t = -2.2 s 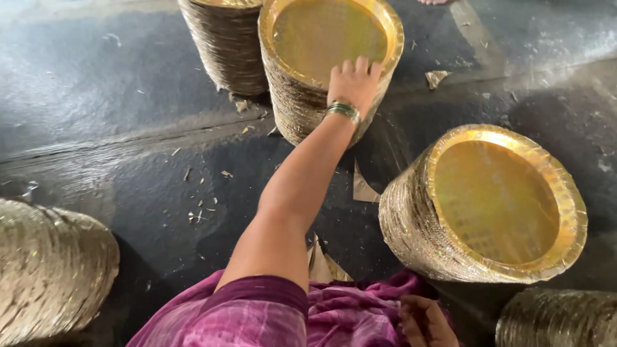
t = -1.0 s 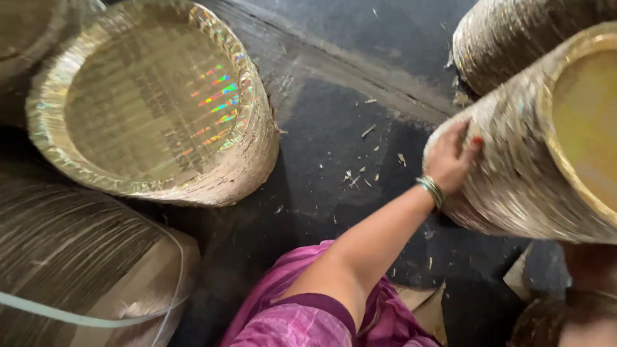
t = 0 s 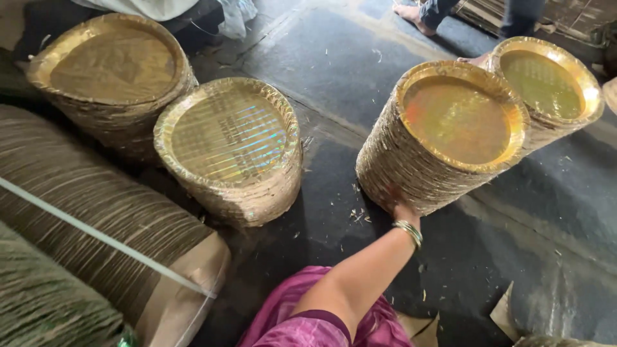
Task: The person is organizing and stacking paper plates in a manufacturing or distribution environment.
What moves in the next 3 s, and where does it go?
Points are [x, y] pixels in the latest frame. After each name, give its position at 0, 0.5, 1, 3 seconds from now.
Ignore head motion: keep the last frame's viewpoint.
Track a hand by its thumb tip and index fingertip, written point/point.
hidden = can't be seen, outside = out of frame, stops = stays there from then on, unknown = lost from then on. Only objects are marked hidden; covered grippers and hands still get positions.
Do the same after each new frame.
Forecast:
tall stack of gold paper plates: [439, 137] [432, 119] stops
left hand: [394, 189]/[394, 183] [485, 328]/[485, 313] [384, 307]/[380, 302] [393, 216]/[379, 175]

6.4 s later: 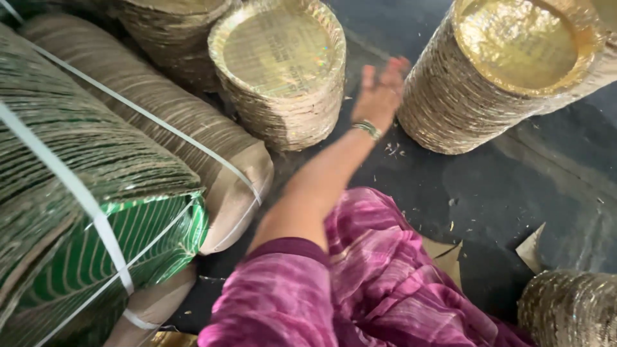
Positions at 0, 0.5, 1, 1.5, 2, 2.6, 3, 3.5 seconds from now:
left hand: [389, 95]/[395, 73] [313, 102]/[302, 77] [497, 264]/[509, 237] [501, 335]/[496, 327] outside [504, 343]/outside [476, 326]/[494, 327] [454, 276]/[458, 275]

